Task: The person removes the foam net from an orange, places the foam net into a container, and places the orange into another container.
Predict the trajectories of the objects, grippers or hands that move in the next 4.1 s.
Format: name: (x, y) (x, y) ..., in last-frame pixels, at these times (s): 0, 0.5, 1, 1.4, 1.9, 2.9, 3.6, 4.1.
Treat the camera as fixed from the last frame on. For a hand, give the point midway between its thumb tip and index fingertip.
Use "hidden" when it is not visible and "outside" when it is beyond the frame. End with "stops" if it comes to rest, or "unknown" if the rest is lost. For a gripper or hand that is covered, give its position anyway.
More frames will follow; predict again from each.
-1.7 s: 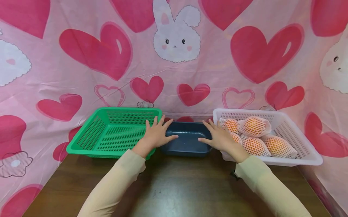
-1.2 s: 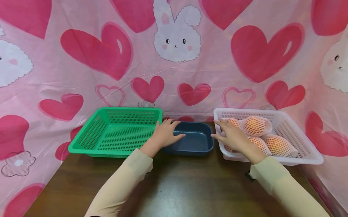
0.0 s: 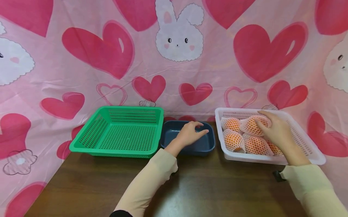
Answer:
orange: (257, 125) (257, 125) (256, 125) (256, 124) (257, 125) (255, 133) (246, 137) (236, 143)
white foam net: (256, 125) (256, 125) (255, 125) (255, 124) (256, 125) (253, 133) (244, 137) (234, 143)
left hand: (206, 129) (217, 134) (221, 137) (222, 138) (223, 138) (223, 142) (223, 145) (218, 153)
right hand: (259, 116) (265, 117) (257, 121) (257, 123) (259, 122) (256, 130) (247, 134) (237, 141)

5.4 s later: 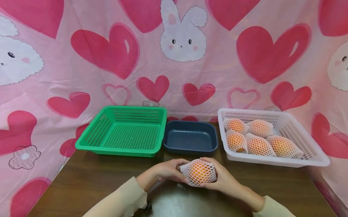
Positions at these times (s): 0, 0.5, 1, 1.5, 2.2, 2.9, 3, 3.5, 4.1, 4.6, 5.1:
orange: (201, 172) (194, 176) (192, 175) (190, 175) (190, 174) (188, 175) (187, 175) (187, 176) stops
white foam net: (198, 172) (192, 176) (191, 175) (190, 175) (190, 174) (188, 175) (188, 175) (187, 176) (187, 176) (186, 174) (185, 174)
left hand: (190, 175) (184, 175) (184, 174) (185, 173) (183, 175) (191, 170) (191, 169) (192, 169) (191, 170) (188, 164) (193, 168)
right hand: (201, 173) (194, 177) (193, 175) (193, 173) stops

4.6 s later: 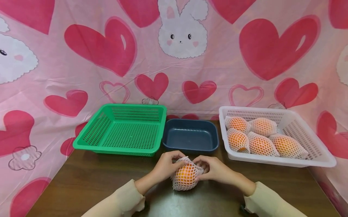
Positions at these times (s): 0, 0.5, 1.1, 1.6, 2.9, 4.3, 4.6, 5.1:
left hand: (188, 164) (193, 168) (190, 170) (189, 170) (191, 172) (189, 169) (188, 170) (185, 168)

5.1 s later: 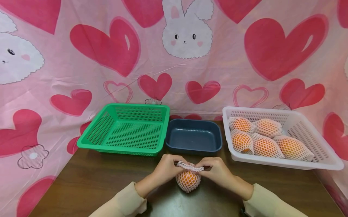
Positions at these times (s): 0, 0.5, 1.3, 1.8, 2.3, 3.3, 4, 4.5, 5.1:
orange: (188, 179) (188, 179) (187, 180) (186, 181) (186, 181) (186, 178) (183, 177) (180, 177) (179, 177)
white foam net: (189, 177) (189, 176) (188, 178) (187, 178) (187, 178) (187, 175) (184, 173) stops
left hand: (188, 169) (191, 169) (192, 174) (190, 175) (187, 172) (188, 173) (180, 168) (184, 167) (181, 171)
right hand: (195, 172) (193, 173) (195, 172) (193, 172) (190, 175) (191, 172) (189, 169) (188, 176) (188, 174)

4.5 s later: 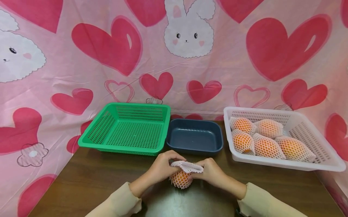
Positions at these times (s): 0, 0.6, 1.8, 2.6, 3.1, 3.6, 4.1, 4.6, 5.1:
orange: (181, 177) (179, 177) (179, 177) (180, 178) (180, 179) (180, 179) (179, 179) (179, 173) (172, 157)
white foam net: (183, 173) (183, 172) (187, 143) (184, 131) (182, 134) stops
left hand: (184, 167) (182, 170) (186, 177) (188, 181) (186, 181) (187, 182) (187, 180) (186, 172) (180, 155)
right hand: (189, 176) (188, 174) (193, 139) (190, 128) (186, 133) (188, 135) (191, 134) (192, 133) (193, 128)

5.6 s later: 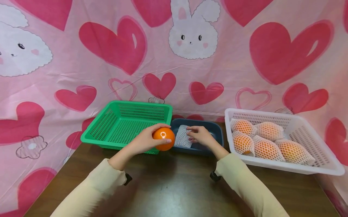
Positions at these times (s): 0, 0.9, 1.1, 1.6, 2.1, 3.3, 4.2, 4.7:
orange: (164, 139) (141, 123) (135, 123) (123, 125) (115, 130) (113, 134) stops
left hand: (170, 135) (145, 118) (138, 118) (125, 119) (116, 126) (114, 127) (115, 119) (125, 116)
right hand: (186, 132) (168, 139) (167, 139) (166, 140) (165, 140) (166, 140) (169, 136) (173, 137)

